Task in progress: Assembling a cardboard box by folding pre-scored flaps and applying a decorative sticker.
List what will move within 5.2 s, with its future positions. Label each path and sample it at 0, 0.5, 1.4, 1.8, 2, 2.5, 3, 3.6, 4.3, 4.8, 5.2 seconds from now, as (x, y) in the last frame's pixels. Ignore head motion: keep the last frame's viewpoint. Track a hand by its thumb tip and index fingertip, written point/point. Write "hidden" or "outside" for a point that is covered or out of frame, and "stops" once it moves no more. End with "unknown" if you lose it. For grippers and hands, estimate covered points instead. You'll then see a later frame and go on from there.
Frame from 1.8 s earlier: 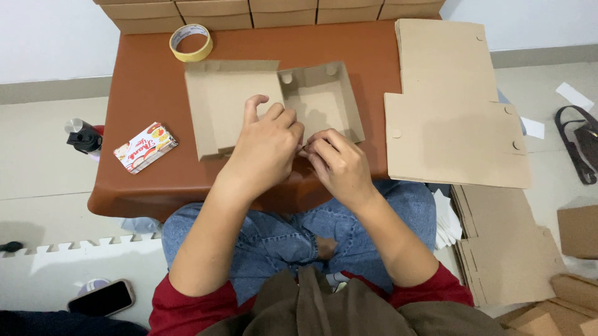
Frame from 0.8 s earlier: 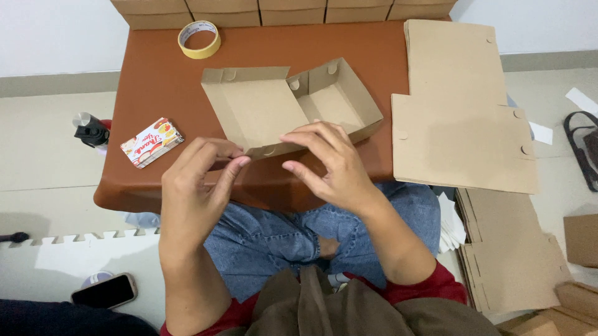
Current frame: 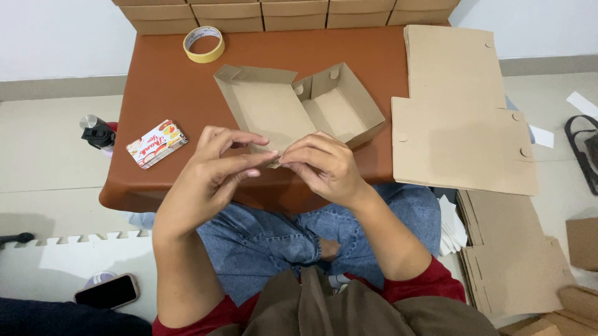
brown cardboard box with hinged lid: (299, 110) (298, 116) (299, 115) (297, 117) (293, 131) (318, 122) (324, 117) (323, 115) (318, 113) stops
left hand: (255, 173)/(275, 156) (259, 166)/(261, 161) (266, 172)/(271, 163) (283, 182)/(272, 172) (212, 159)/(240, 143) (300, 181)/(310, 177) (331, 168)/(329, 170) (334, 170)/(329, 179) (335, 168)/(331, 178) (337, 173)/(333, 173) (331, 166)/(332, 159)
right hand: (285, 164)/(283, 163) (283, 174)/(282, 172) (284, 168)/(284, 165) (296, 185)/(288, 178) (329, 186)/(324, 190) (400, 118)/(383, 117) (356, 163)/(364, 157) (346, 167)/(341, 162) (344, 165)/(342, 166) (340, 181)/(346, 163) (344, 170)/(345, 163)

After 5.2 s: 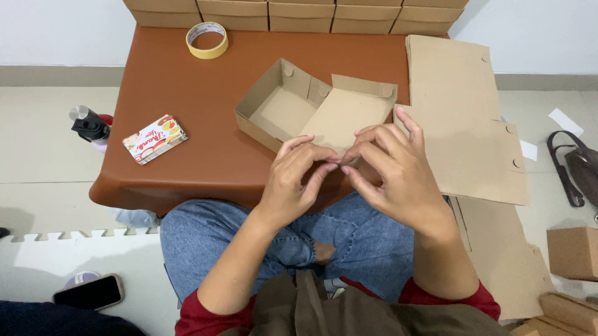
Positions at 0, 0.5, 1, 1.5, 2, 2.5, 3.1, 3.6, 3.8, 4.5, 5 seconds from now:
brown cardboard box with hinged lid: (316, 112) (318, 107) (312, 94) (309, 77) stops
single Thank You sticker card: (154, 138) (154, 138) (154, 138) (154, 138) (154, 138) (145, 130) (145, 126) (133, 105) (150, 105) (320, 86) (308, 111)
left hand: (333, 166)/(335, 159) (277, 155)/(260, 139) (321, 163)/(329, 145) (254, 149)/(249, 132) (143, 156)/(124, 122) (138, 154)/(126, 126) (131, 144)/(129, 132) (128, 132)/(134, 127) (143, 120)/(157, 121) (294, 87)/(287, 66) (292, 101)/(295, 94)
right hand: (346, 170)/(347, 163) (395, 121)/(390, 128) (317, 179)/(322, 139) (310, 152)/(319, 131) (160, 137)/(143, 127) (159, 137)/(153, 133) (170, 121)/(158, 125) (150, 120)/(140, 118) (157, 146)/(149, 135) (345, 80)/(346, 75) (326, 109)/(323, 106)

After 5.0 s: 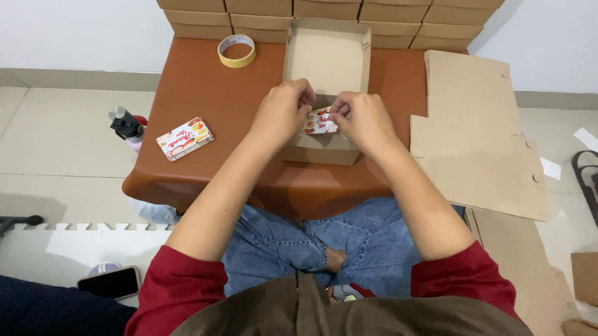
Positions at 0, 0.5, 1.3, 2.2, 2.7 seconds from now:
brown cardboard box with hinged lid: (325, 93) (325, 93) (325, 95) (318, 128) (316, 128)
left hand: (306, 111)/(310, 105) (289, 125)/(293, 130) (281, 83)/(279, 84) (271, 155)/(282, 118) (278, 156)/(281, 134)
right hand: (339, 120)/(335, 117) (340, 119)/(340, 120) (366, 90)/(363, 87) (355, 167)/(356, 119) (356, 153)/(351, 126)

